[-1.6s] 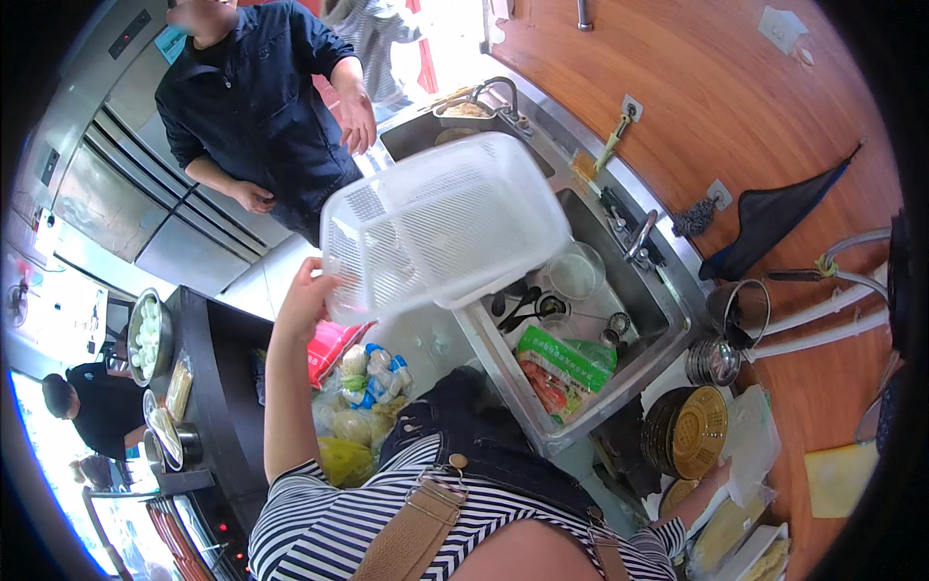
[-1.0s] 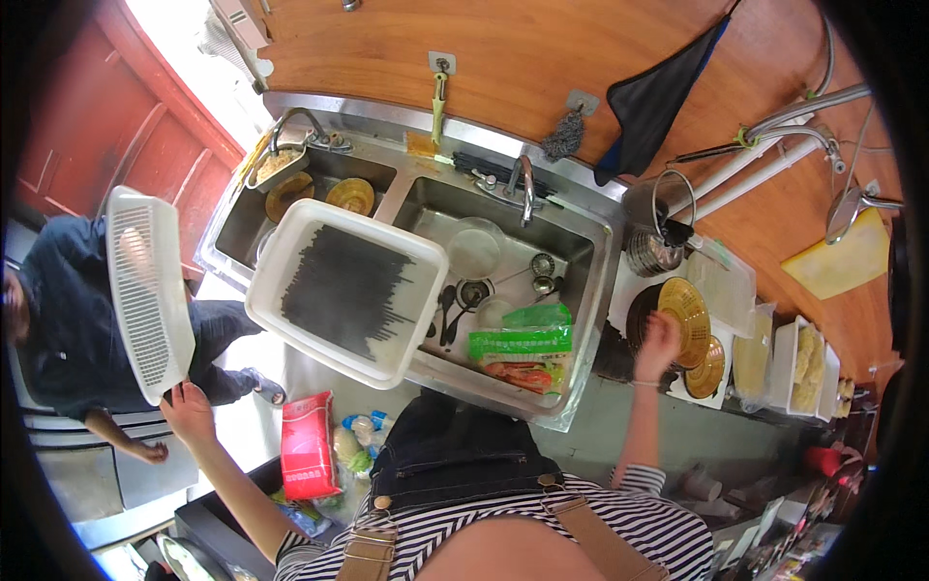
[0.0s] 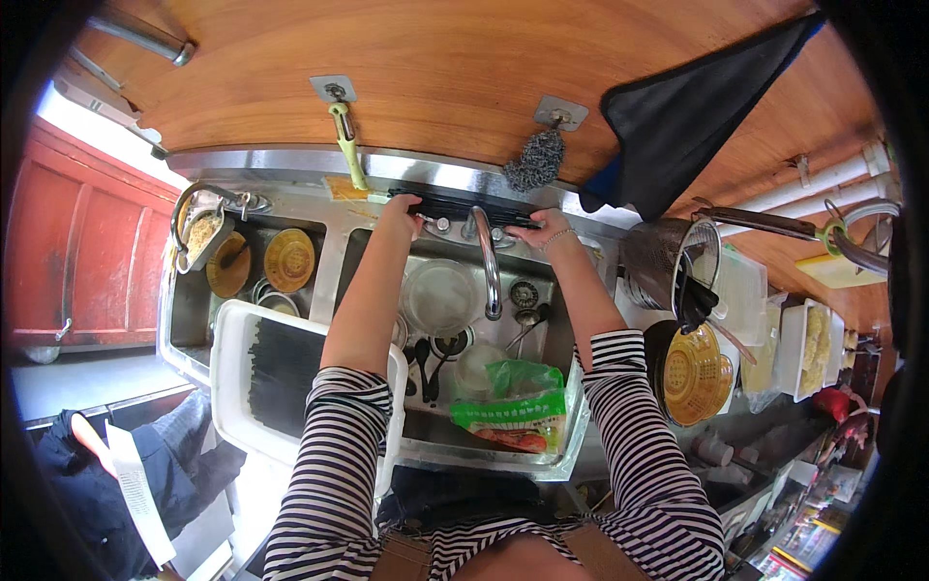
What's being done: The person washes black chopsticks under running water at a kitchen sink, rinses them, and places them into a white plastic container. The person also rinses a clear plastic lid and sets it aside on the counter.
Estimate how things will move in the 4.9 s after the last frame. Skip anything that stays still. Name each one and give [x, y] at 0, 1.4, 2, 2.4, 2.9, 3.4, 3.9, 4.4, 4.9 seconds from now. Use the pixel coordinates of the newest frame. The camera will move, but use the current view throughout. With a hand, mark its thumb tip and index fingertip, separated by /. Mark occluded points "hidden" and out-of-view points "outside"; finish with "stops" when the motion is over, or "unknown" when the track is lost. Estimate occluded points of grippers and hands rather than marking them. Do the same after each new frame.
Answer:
bundle of black chopsticks: [469, 209] [444, 200] [446, 200] [447, 200] [370, 188] [476, 452] [510, 370] [481, 311] [498, 319]
left hand: [418, 197]/[415, 201] [411, 182]/[412, 184] [414, 181]/[409, 182] [409, 180]/[405, 183] [331, 167]/[310, 165] [499, 441]/[488, 434] [472, 393]/[473, 372] [429, 226]/[423, 221] [483, 311]/[471, 302]
right hand: [531, 213]/[522, 212] [492, 198]/[494, 198] [494, 191]/[487, 200] [496, 189]/[489, 197] [540, 256]/[526, 254] [500, 363]/[474, 382] [527, 320]/[528, 328] [481, 285]/[481, 290] [510, 306]/[472, 303]

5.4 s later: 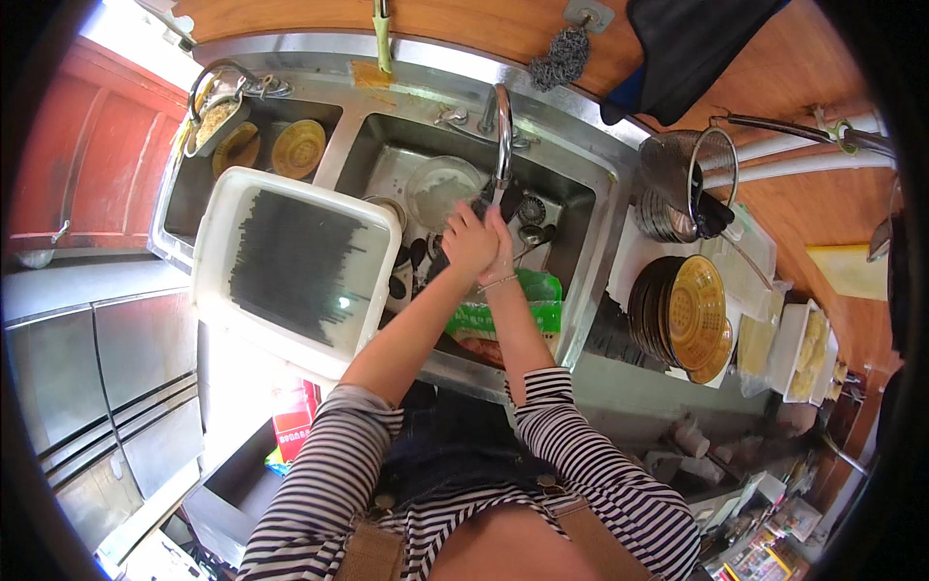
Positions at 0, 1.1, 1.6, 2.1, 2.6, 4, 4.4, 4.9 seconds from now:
bundle of black chopsticks: [478, 228] [476, 231] [512, 212] [489, 219] [478, 223] [509, 208] [499, 241] [474, 279]
left hand: [479, 219]/[461, 207] [479, 229]/[467, 210] [426, 231]/[450, 228] [477, 261]/[463, 212] [478, 247]/[480, 239] [441, 123]/[441, 120] [432, 250]/[453, 242] [479, 273]/[479, 259]
right hand: [500, 212]/[472, 202] [487, 196]/[478, 196] [531, 174]/[535, 178] [478, 209]/[480, 202] [491, 216]/[476, 208] [494, 197]/[496, 195] [482, 233]/[487, 225] [458, 296]/[458, 287]

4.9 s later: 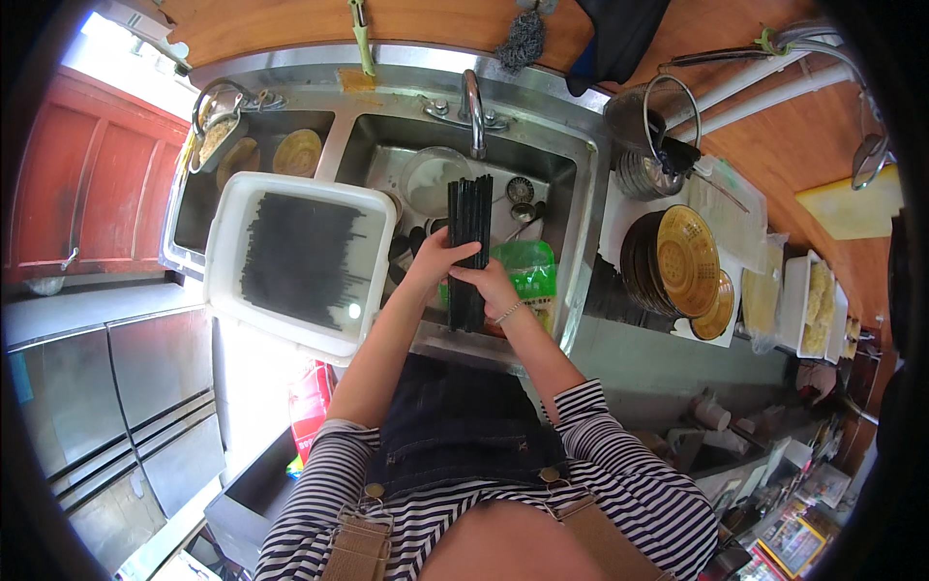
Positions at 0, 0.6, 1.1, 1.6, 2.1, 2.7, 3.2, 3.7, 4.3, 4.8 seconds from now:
bundle of black chopsticks: [467, 250] [474, 263] [487, 256] [507, 253] [519, 248] [538, 226] [499, 246] [495, 251] [489, 254] [503, 256]
left hand: [471, 243]/[471, 232] [454, 239]/[463, 234] [455, 225]/[465, 219] [485, 245]/[495, 217] [480, 276]/[516, 257] [489, 261]/[506, 229] [494, 224]/[499, 226] [488, 230]/[492, 225] [486, 237]/[487, 232] [475, 219]/[470, 226]
right hand: [454, 267]/[453, 260] [462, 277]/[462, 262] [468, 271]/[468, 258] [490, 262]/[486, 255] [508, 249]/[502, 248] [518, 231]/[518, 227] [490, 259]/[489, 249] [484, 264]/[486, 251] [482, 267]/[478, 259] [487, 266]/[482, 264]

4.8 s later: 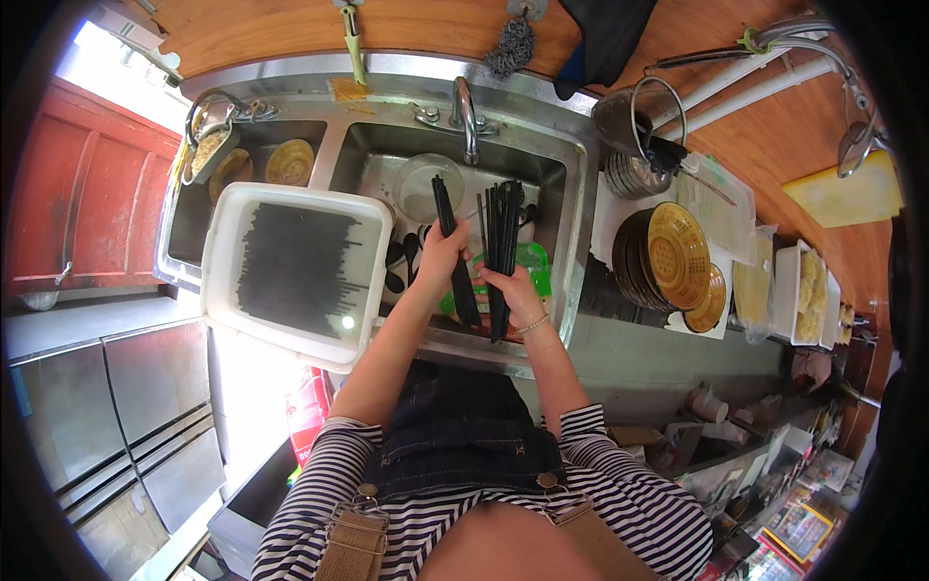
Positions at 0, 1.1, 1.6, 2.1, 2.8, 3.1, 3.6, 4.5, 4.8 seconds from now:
bundle of black chopsticks: [498, 259] [519, 251] [497, 250] [479, 254] [475, 257] [477, 260] [472, 262] [461, 258] [458, 259]
left hand: [470, 223]/[465, 230] [496, 289]/[521, 281] [489, 233]/[483, 218] [493, 239]/[488, 238] [470, 230]/[478, 234] [472, 230]/[477, 234] [475, 234]/[472, 239] [461, 234]/[461, 239] [454, 232]/[454, 236]
right hand: [483, 269]/[478, 267] [512, 248]/[497, 249] [487, 263]/[486, 257] [486, 268]/[481, 260] [490, 266]/[478, 261] [485, 272]/[475, 267] [473, 270]/[472, 265] [453, 280]/[458, 264] [451, 284]/[456, 264]

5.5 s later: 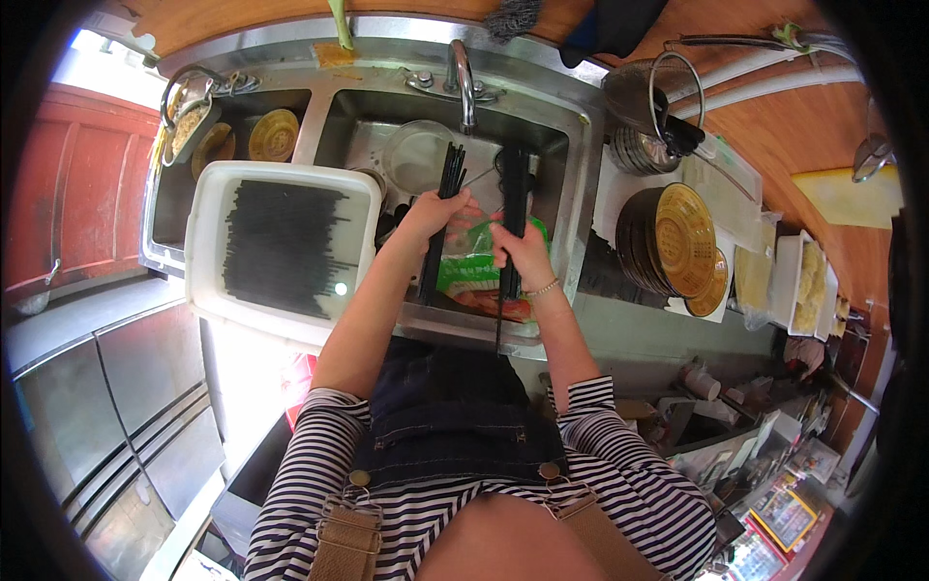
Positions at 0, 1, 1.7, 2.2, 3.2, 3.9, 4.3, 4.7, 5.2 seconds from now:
bundle of black chopsticks: [508, 221] [512, 195] [368, 235] [281, 225] [360, 254] [352, 240] [359, 260] stops
left hand: [470, 191]/[473, 209] [419, 259]/[435, 260] [326, 299]/[316, 264] [250, 272]/[250, 256] [350, 279]/[335, 266] [335, 269]/[326, 265] [282, 317]/[283, 296] [254, 304]/[254, 289] [256, 221]/[267, 201]
right hand: [491, 230]/[493, 225] [483, 194]/[501, 176] [311, 265]/[319, 254] [402, 308]/[406, 295] [433, 336]/[435, 331] [427, 336]/[429, 332] [417, 336]/[416, 334] stops

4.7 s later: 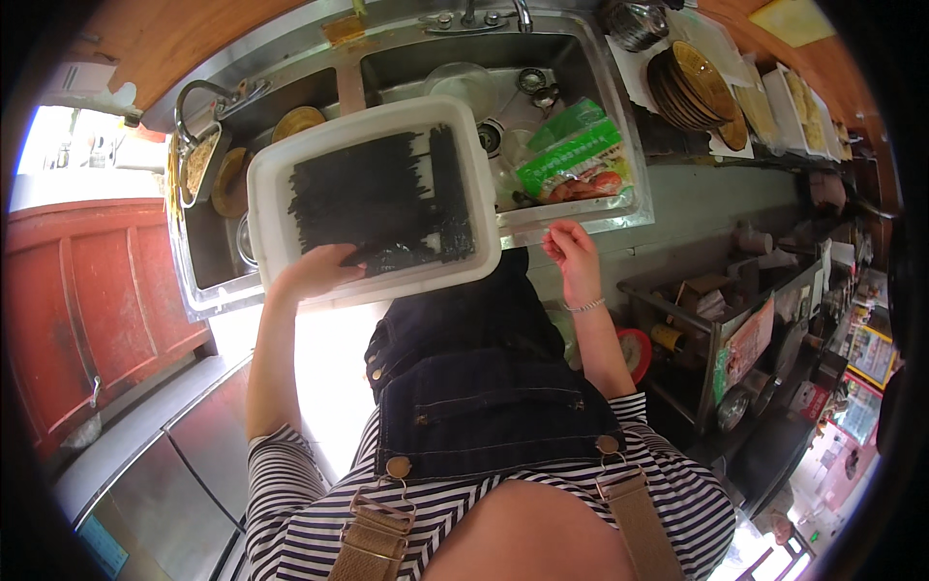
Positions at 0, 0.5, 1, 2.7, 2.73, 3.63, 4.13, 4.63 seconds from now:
left hand: [362, 270]/[352, 260] [327, 196]/[332, 172] [327, 213]/[324, 200] [345, 272]/[335, 240] [337, 275]/[328, 244] [273, 268]/[270, 261] [266, 227]/[272, 241] [268, 226]/[275, 239]
right hand: [556, 228]/[553, 227] [551, 225]/[549, 224] [555, 230]/[552, 229] [560, 226]/[558, 225] [560, 227]/[559, 226] [526, 207]/[522, 210] [502, 151]/[502, 157] [500, 154]/[501, 162]

